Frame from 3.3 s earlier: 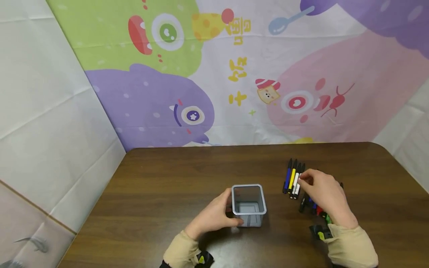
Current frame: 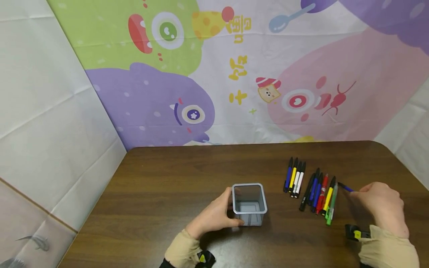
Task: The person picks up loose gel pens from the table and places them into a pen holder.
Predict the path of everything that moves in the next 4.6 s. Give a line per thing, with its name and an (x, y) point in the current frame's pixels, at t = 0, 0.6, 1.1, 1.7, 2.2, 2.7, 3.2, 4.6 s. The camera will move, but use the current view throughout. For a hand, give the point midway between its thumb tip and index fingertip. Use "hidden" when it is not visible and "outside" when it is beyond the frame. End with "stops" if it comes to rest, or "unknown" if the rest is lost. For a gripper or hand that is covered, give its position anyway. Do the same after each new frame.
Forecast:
blue gel pen: (351, 194) (354, 193) (352, 190) (338, 179) (328, 170) (316, 169) (301, 173) (267, 193)

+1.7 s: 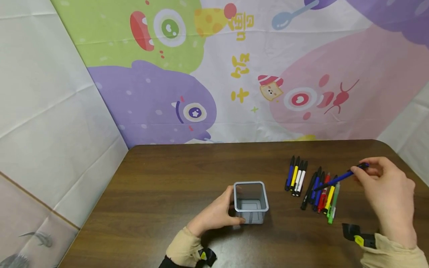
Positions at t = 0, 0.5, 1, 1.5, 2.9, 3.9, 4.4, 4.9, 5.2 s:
blue gel pen: (340, 177) (331, 168) (319, 168) (304, 172) (268, 192) (265, 201) (264, 201) (262, 203) (258, 205)
right hand: (349, 163) (344, 154) (334, 153) (317, 155) (270, 174) (261, 182) (260, 185) (260, 188) (261, 191)

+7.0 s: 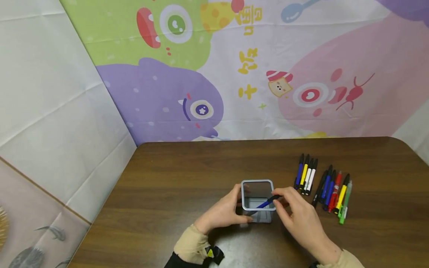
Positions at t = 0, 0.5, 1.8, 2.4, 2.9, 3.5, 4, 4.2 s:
right hand: (268, 194) (268, 199) (269, 197) (289, 186) (300, 186) (317, 191) (331, 195) (334, 195)

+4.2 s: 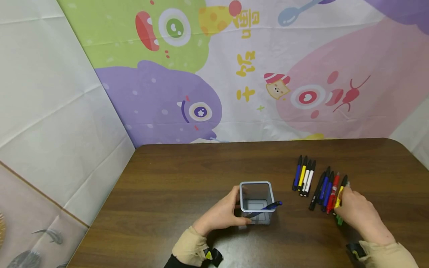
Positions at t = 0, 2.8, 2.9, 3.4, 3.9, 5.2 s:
green gel pen: (340, 220) (340, 220) (340, 220) (345, 197) (348, 196) (357, 184)
right hand: (332, 196) (331, 210) (330, 210) (329, 210) (336, 207) (355, 178)

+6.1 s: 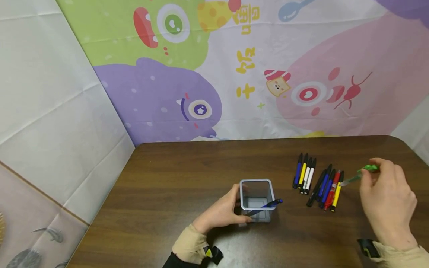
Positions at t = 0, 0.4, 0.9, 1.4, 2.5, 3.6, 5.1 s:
green gel pen: (359, 176) (346, 174) (333, 173) (322, 173) (303, 179) (291, 187) (269, 200)
right hand: (361, 163) (350, 163) (340, 163) (331, 163) (318, 169) (305, 177) (275, 190)

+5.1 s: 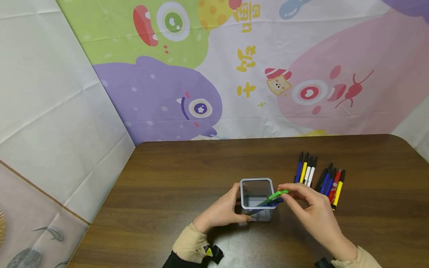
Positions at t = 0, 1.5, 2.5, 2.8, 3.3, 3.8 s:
right hand: (275, 190) (271, 192) (272, 190) (271, 191) (278, 188) (306, 188)

